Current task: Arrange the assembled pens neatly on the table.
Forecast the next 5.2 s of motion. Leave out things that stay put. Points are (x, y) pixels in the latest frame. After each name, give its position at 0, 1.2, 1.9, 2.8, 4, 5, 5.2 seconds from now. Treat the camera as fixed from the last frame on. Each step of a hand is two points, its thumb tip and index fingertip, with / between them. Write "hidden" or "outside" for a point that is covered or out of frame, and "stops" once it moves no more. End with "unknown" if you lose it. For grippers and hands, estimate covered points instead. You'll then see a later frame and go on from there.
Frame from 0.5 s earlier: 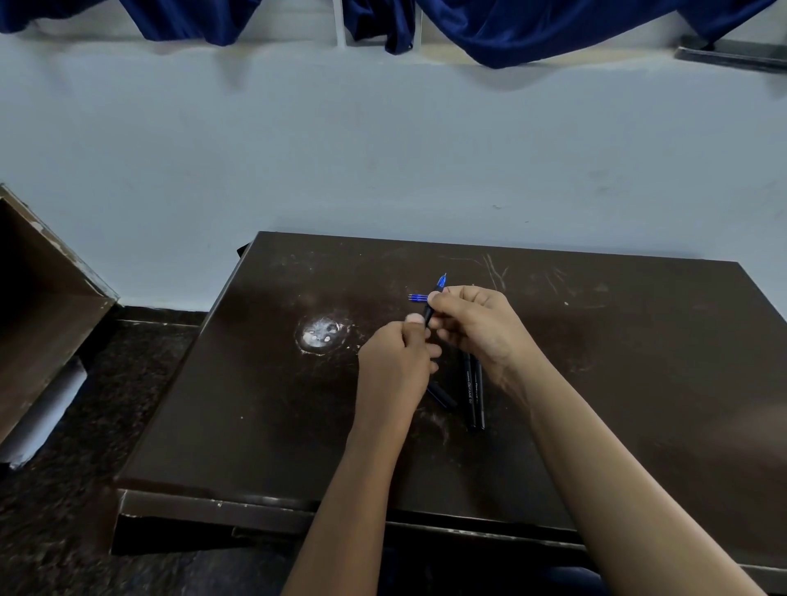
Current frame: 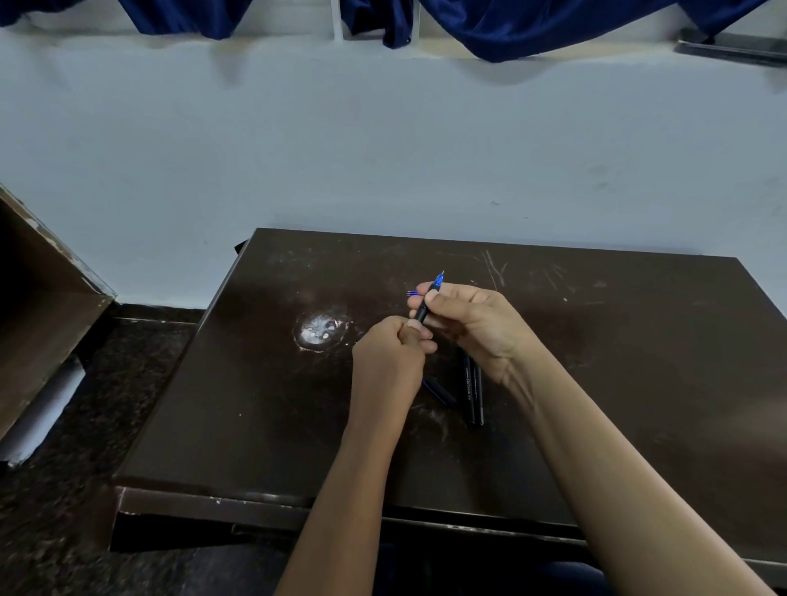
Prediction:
black pen with blue tip: (422, 315) (410, 310) (428, 315) (436, 355) (450, 359) (428, 356) (430, 358)
dark pen cap: (438, 392) (440, 326) (450, 291) hidden hidden hidden hidden
black capped pen: (467, 383) (467, 383) (467, 383) (467, 383) (466, 369) (439, 369) (440, 372)
black capped pen: (477, 383) (477, 383) (477, 383) (481, 378) (474, 369) (451, 370) (452, 371)
left hand: (407, 320)/(430, 330) (395, 316)/(411, 326) (413, 320)/(429, 326) (443, 352)/(429, 363) (458, 363)/(442, 349) (421, 352)/(409, 341) (419, 341)/(407, 331)
right hand: (426, 295)/(416, 294) (437, 318)/(443, 303) (448, 291)/(454, 273) (485, 355)/(486, 336) (467, 371)/(475, 342) (457, 343)/(470, 321) (474, 310)/(473, 287)

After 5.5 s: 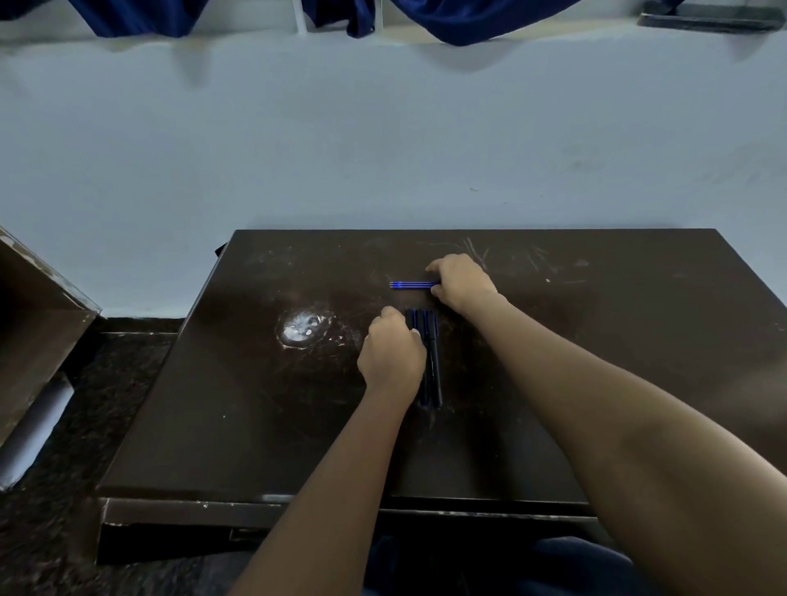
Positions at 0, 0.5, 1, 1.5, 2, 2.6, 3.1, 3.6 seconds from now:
bunch of blue pen refills: (425, 285) (464, 307) (530, 363) stops
left hand: (409, 325)/(398, 315) (451, 335)/(442, 319) (513, 405)/(485, 352) (517, 405)/(496, 366) (510, 396)/(494, 364) (509, 395)/(496, 360) (512, 391)/(496, 356) (513, 385)/(492, 351)
right hand: (442, 286)/(432, 273) (480, 308)/(475, 302) (513, 358)/(516, 349) (522, 356)/(520, 349) (521, 353)/(514, 349) (519, 347)/(512, 346) stops

